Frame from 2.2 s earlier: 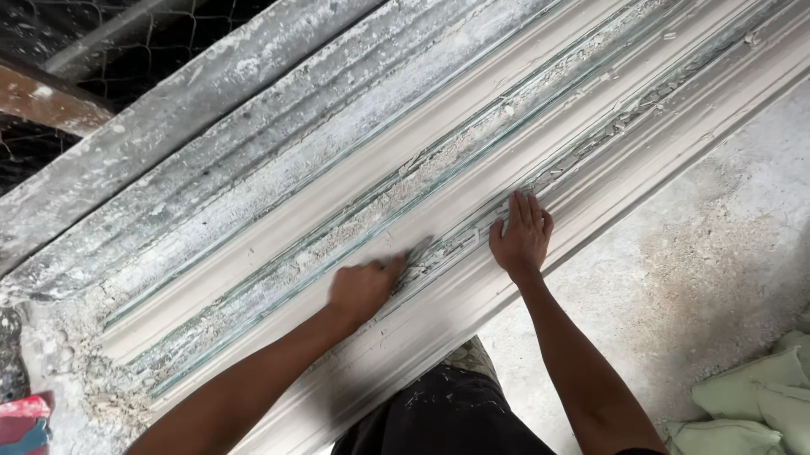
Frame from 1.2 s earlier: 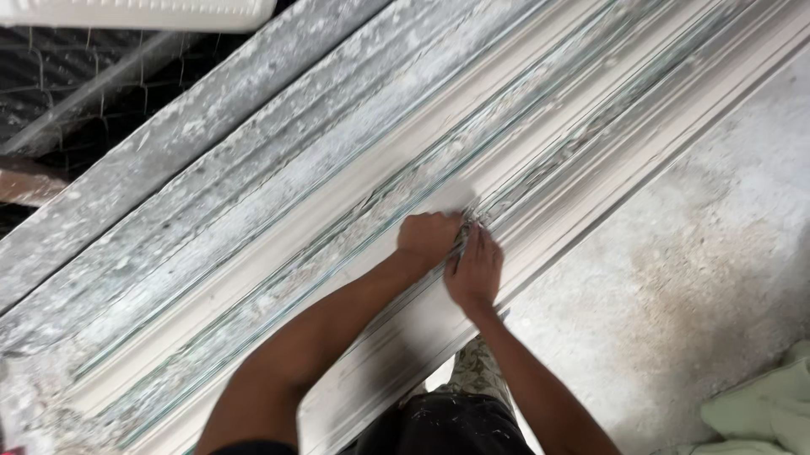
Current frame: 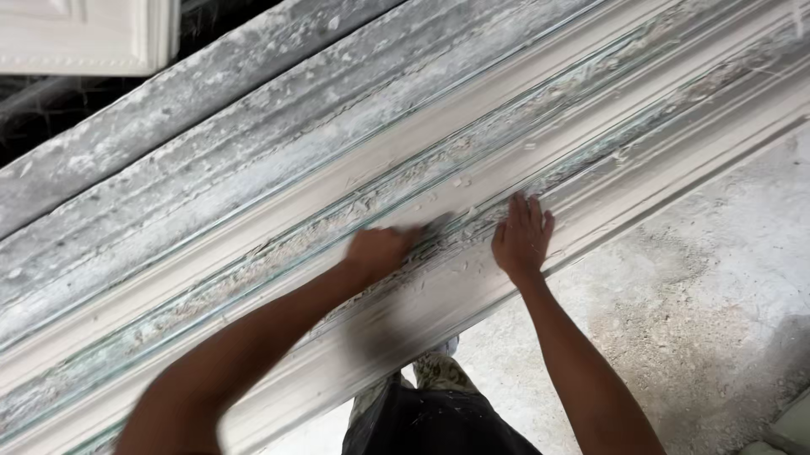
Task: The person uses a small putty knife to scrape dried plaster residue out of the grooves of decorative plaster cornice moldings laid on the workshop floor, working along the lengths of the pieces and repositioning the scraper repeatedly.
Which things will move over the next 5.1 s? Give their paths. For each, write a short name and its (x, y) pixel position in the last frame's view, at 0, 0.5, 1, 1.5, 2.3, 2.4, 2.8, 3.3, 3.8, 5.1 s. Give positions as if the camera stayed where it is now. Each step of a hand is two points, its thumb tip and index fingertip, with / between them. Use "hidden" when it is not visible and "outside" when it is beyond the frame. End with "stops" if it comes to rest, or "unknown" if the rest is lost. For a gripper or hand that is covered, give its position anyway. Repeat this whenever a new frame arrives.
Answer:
small putty knife with purple handle: (425, 231) (474, 204) (511, 177) (543, 175) (489, 192) (489, 194) (518, 187) (545, 179) (590, 155) (576, 164)
left hand: (404, 251)/(416, 229) (448, 217)/(462, 200) (491, 195)/(498, 178) (514, 186)/(523, 174) (472, 213)/(486, 193) (486, 214)/(495, 191) (505, 204)/(520, 181) (533, 192)/(546, 170) (551, 188)/(570, 163) (559, 188)/(568, 161)
right hand: (503, 220)/(514, 194) (497, 224)/(513, 200) (484, 238)/(496, 215) (590, 165)/(605, 145) (662, 132)/(671, 101) (676, 119)/(688, 85) (674, 123)/(689, 92) (675, 123)/(688, 94) stops

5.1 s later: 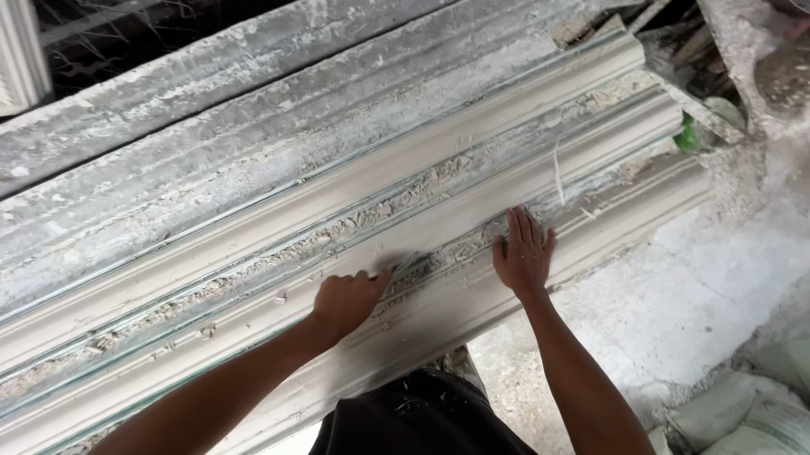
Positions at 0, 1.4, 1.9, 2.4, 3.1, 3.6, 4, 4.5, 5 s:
small putty knife with purple handle: (395, 269) (432, 250) (405, 272) (387, 285) (432, 263) (439, 255) (466, 244) (490, 234) (482, 232)
left hand: (373, 295)/(389, 266) (412, 269)/(429, 244) (386, 293)/(398, 268) (377, 302)/(388, 278) (419, 277)/(431, 256) (431, 271)/(442, 250) (461, 258)/(472, 241) (468, 251)/(482, 230) (466, 245)/(481, 227)
right hand: (501, 238)/(513, 210) (616, 193)/(626, 173) (607, 185)/(617, 161) (609, 180)/(621, 155) (606, 180)/(614, 161) (606, 183)/(613, 163) (605, 183)/(612, 162) (601, 185)/(609, 164) (595, 197)/(613, 171)

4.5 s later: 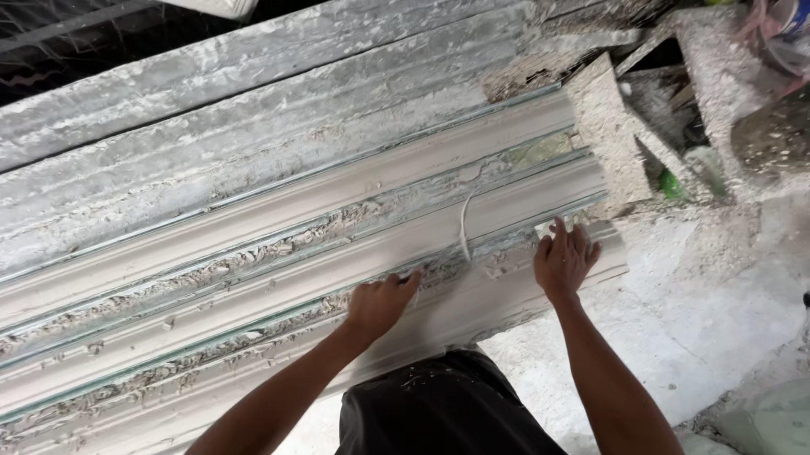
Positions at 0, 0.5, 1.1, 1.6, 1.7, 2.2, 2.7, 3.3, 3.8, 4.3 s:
small putty knife with purple handle: (419, 273) (411, 270) (417, 263) (408, 275) (405, 279) (420, 255) (431, 255) (418, 265) (417, 271) (415, 263)
left hand: (394, 287)/(410, 268) (393, 281)/(411, 264) (401, 275)/(407, 265) (381, 293)/(402, 274) (379, 296)/(400, 277) (401, 267)/(410, 257) (399, 271)/(418, 258) (389, 281)/(411, 266) (388, 286)/(411, 267) (398, 279)/(407, 264)
right hand: (547, 232)/(559, 212) (540, 244)/(561, 220) (581, 224)/(610, 205) stops

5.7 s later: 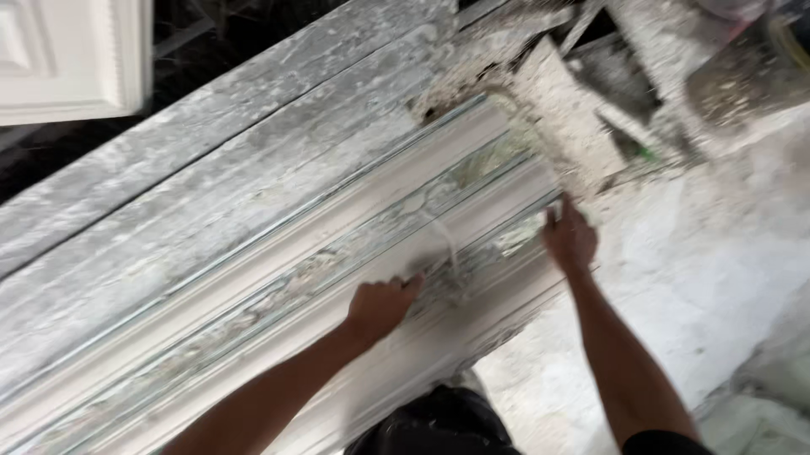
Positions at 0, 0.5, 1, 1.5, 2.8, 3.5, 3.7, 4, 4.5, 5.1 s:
small putty knife with purple handle: (424, 276) (396, 291) (428, 266) (466, 240) (520, 201) (475, 240) (485, 247) (518, 218) (544, 206) (371, 316)
left hand: (387, 304)/(407, 280) (387, 309)/(403, 285) (403, 296)/(422, 267) (469, 250)/(464, 255) (494, 222)/(501, 205) (449, 270)/(461, 242) (471, 261)/(482, 240) (508, 239)/(506, 233) (530, 230)/(524, 227) (388, 338)/(366, 326)
right hand: (545, 207)/(561, 189) (554, 210)/(561, 192) (542, 211)/(549, 197) (542, 214)/(542, 203) (543, 207)/(541, 193) (541, 203)/(544, 191) (541, 205)/(540, 193) (540, 206)/(534, 196) (544, 203)/(538, 190) (510, 197)/(509, 179)

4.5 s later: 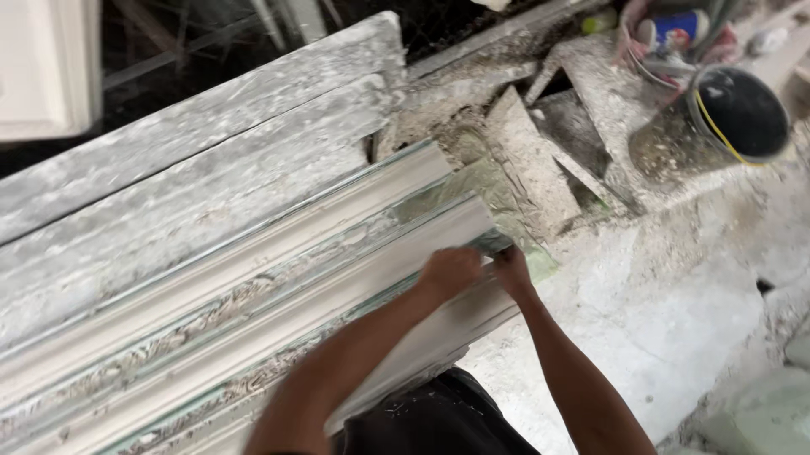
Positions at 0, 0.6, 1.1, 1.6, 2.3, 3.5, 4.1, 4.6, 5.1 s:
small putty knife with purple handle: (489, 245) (315, 342) outside outside outside outside outside outside outside
left hand: (475, 268)/(470, 264) (330, 366)/(309, 353) outside outside outside outside outside outside outside
right hand: (493, 242)/(489, 230) (458, 234)/(458, 217) (261, 385)/(266, 382) outside outside outside outside outside outside

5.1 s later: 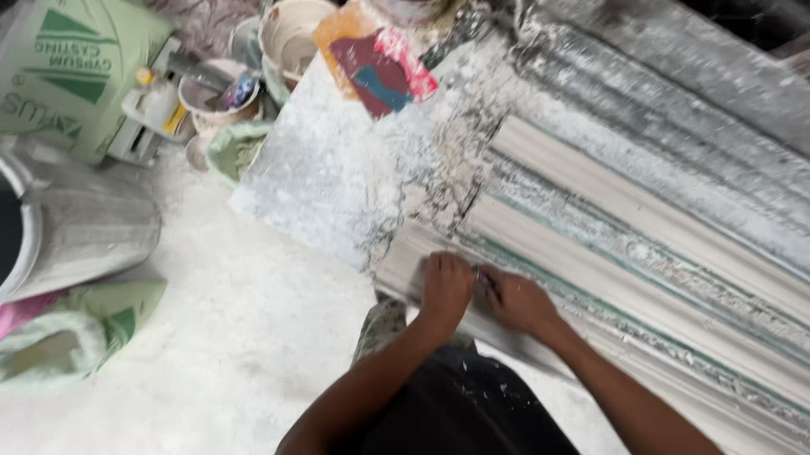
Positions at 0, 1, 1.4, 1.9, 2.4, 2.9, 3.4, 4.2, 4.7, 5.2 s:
small putty knife with purple handle: (478, 273) (455, 254) (427, 237) (406, 232) (432, 251) (402, 230) (424, 244) (453, 257) (448, 260) (464, 276)
left hand: (445, 264)/(436, 257) (435, 253)/(429, 241) (412, 241)/(406, 227) (403, 246)/(392, 227) (400, 254)/(409, 240) (374, 212)/(401, 214) (383, 228)/(404, 222) (424, 243)/(433, 235) (422, 249)/(443, 247) (440, 269)/(456, 270)
right hand: (466, 278)/(460, 255) (466, 273)/(461, 249) (442, 254)/(434, 230) (408, 261)/(422, 236) (552, 362)/(598, 355) (573, 377)/(636, 390) (571, 378)/(633, 390) (569, 375)/(631, 386) stops

